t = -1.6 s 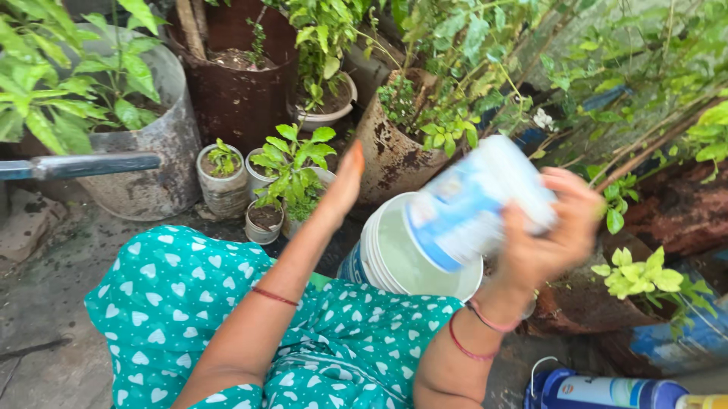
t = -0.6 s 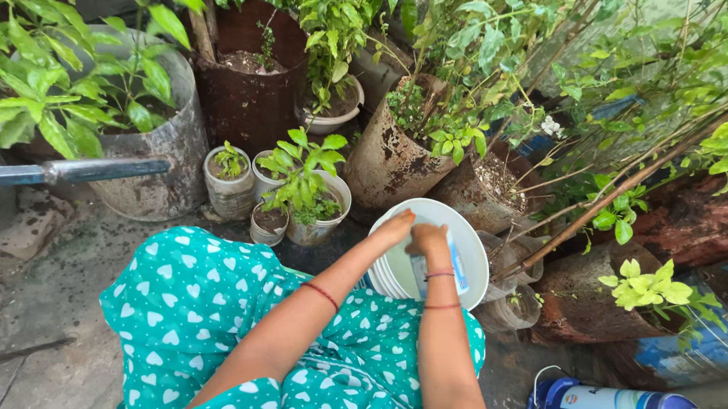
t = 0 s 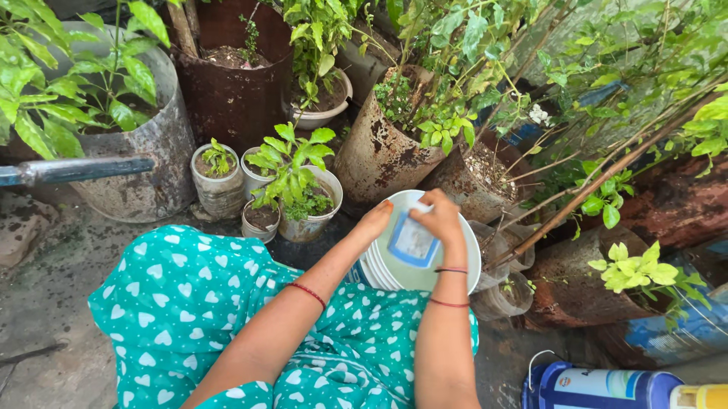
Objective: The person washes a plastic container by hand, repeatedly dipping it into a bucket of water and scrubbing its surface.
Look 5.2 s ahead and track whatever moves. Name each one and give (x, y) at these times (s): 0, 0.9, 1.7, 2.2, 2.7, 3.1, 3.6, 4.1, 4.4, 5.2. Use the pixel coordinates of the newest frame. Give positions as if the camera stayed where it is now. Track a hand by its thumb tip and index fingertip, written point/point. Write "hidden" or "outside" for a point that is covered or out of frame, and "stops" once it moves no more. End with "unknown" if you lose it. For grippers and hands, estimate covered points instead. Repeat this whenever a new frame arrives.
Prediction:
small blue and white plastic container: (416, 236) (426, 248) (402, 246) (368, 150) (296, 54) (305, 140) (324, 79) (416, 227) (419, 253) (452, 187)
left hand: (392, 203)/(393, 199) (367, 183)/(368, 177) (394, 207)/(387, 200) (352, 105)/(367, 62) (291, 2)/outside (288, 112)/(292, 85) (311, 11)/(304, 4) (421, 185)/(411, 173) (424, 217)/(401, 210) (439, 184)/(433, 150)
right hand: (410, 215)/(420, 206) (432, 230)/(448, 229) (397, 225)/(398, 214) (380, 129)/(413, 134) (283, 37)/(291, 12) (298, 126)/(312, 122) (308, 10)/outside (425, 185)/(424, 186) (419, 208)/(411, 210) (445, 190)/(461, 180)

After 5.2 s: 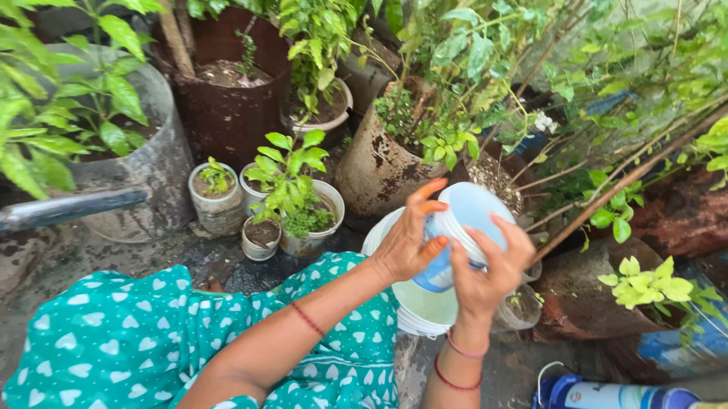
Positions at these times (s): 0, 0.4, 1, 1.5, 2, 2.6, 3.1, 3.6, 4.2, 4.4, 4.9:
small blue and white plastic container: (461, 236) (448, 83) (379, 191) (424, 263) (420, 269) (456, 268) (447, 255) (565, 175) (365, 162) (421, 224) (419, 271)
left hand: (447, 234)/(440, 197) (427, 66)/(433, 1) (369, 158)/(366, 133) (440, 241)/(428, 221) (435, 245)/(421, 229) (478, 238)/(470, 219) (451, 227)/(449, 194) (486, 262)/(541, 191) (355, 129)/(358, 107) (422, 188)/(420, 167) (433, 238)/(423, 228)
right hand: (453, 239)/(469, 230) (422, 24)/outside (382, 158)/(390, 144) (448, 225)/(443, 224) (438, 235)/(437, 234) (490, 238)/(485, 236) (474, 219)/(479, 211) (457, 131)/(505, 101) (367, 146)/(380, 144) (435, 193)/(446, 182) (437, 236)/(431, 240)

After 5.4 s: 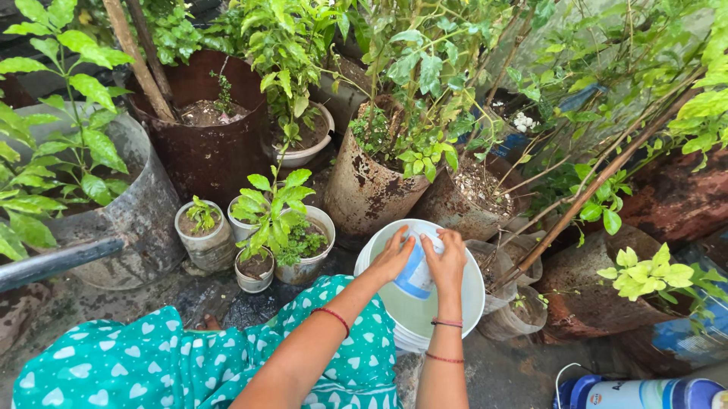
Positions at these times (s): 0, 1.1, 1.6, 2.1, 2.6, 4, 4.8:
small blue and white plastic container: (416, 261) (335, 168) (413, 267) (404, 292) (411, 283) (410, 179) (410, 295)
left hand: (413, 242)/(406, 229) (318, 119)/(312, 102) (408, 223)/(407, 213) (409, 257)/(392, 248) (409, 251)/(409, 239) (399, 133)/(403, 113) (415, 260)/(404, 255)
right hand: (423, 239)/(437, 242) (314, 117)/(326, 102) (412, 235)/(429, 229) (401, 255)/(403, 264) (416, 253)/(426, 250) (403, 139)/(423, 131) (407, 263)/(410, 261)

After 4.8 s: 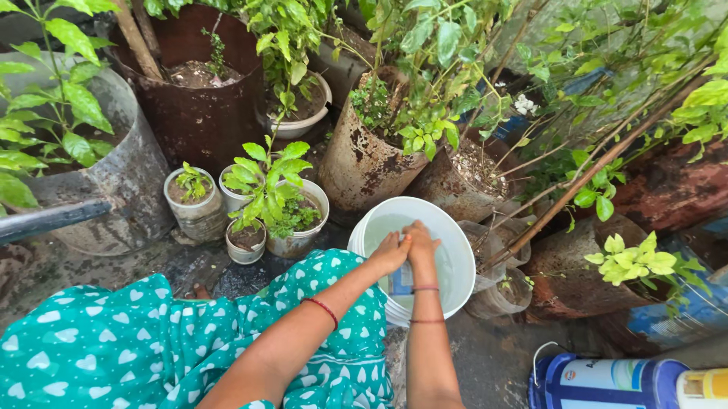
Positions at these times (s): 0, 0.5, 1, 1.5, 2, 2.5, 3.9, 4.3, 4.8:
small blue and white plastic container: (404, 270) (426, 198) (354, 111) (297, 187) (310, 110) (297, 212) (413, 278) (409, 253) (405, 242)
left hand: (411, 236)/(399, 231) (413, 202)/(417, 155) (341, 94)/(345, 43) (280, 161)/(283, 135) (285, 51)/(287, 15) (273, 170)/(287, 156) (405, 234)/(396, 238) (412, 233)/(414, 216) (394, 252)/(405, 182)
right hand: (402, 239)/(405, 238) (413, 193)/(437, 210) (341, 87)/(370, 65) (291, 166)/(306, 156) (299, 63)/(327, 65) (285, 181)/(300, 176) (387, 239)/(394, 237) (413, 228)/(417, 221) (396, 233)/(437, 244)

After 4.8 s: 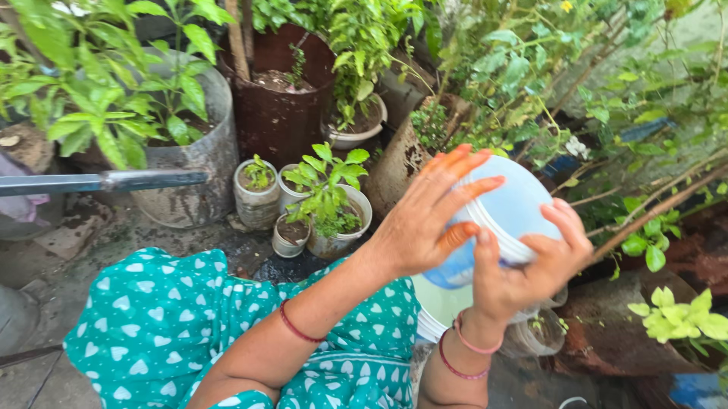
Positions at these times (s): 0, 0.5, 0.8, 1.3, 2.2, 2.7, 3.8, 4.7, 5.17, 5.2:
small blue and white plastic container: (487, 227) (490, 108) (303, 70) (369, 142) (433, 197) (453, 297) (314, 227) (341, 221) (461, 278) (460, 279)
left hand: (480, 231)/(496, 177) (440, 175)/(478, 91) (275, 17)/outside (348, 117)/(343, 72) (382, 186)/(383, 178) (454, 255)/(449, 248) (315, 168)/(316, 172) (340, 166)/(343, 172) (430, 218)/(433, 221) (439, 221)/(444, 224)
right hand: (479, 219)/(512, 236) (468, 187)/(535, 175) (280, 17)/outside (374, 135)/(399, 136) (425, 194)/(445, 200) (429, 261)/(435, 253) (310, 191)/(330, 189) (340, 187)/(354, 185) (440, 255)/(446, 243) (438, 261)/(443, 248)

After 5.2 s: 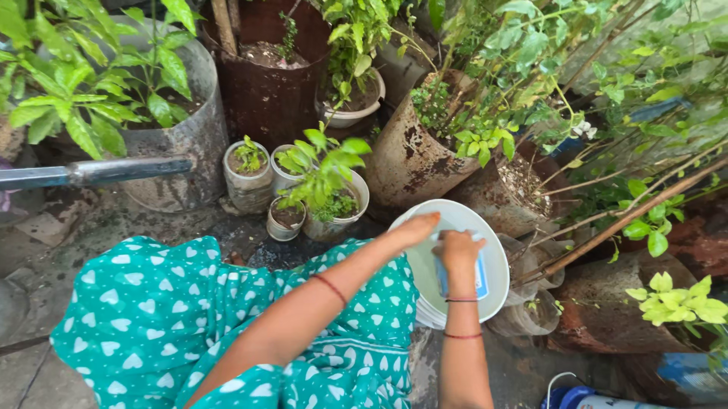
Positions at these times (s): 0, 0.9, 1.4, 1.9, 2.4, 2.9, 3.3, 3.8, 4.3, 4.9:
small blue and white plastic container: (460, 269) (448, 233) (464, 191) (321, 92) (445, 255) (441, 273) (454, 233) (464, 208) (303, 68) (439, 252)
left hand: (439, 212)/(443, 214) (433, 219)/(436, 198) (453, 195)/(470, 154) (283, 22)/(293, 31) (433, 200)/(433, 200) (432, 225)/(432, 231) (426, 219)/(424, 207) (440, 170)/(452, 126) outside (429, 197)/(431, 198)
right hand: (437, 251)/(442, 238) (439, 227)/(450, 223) (453, 207)/(499, 216) (296, 52)/(322, 31) (438, 228)/(456, 220) (410, 244)/(417, 231) (438, 229)/(454, 220) (461, 205)/(489, 207) (277, 26)/outside (428, 231)/(442, 221)

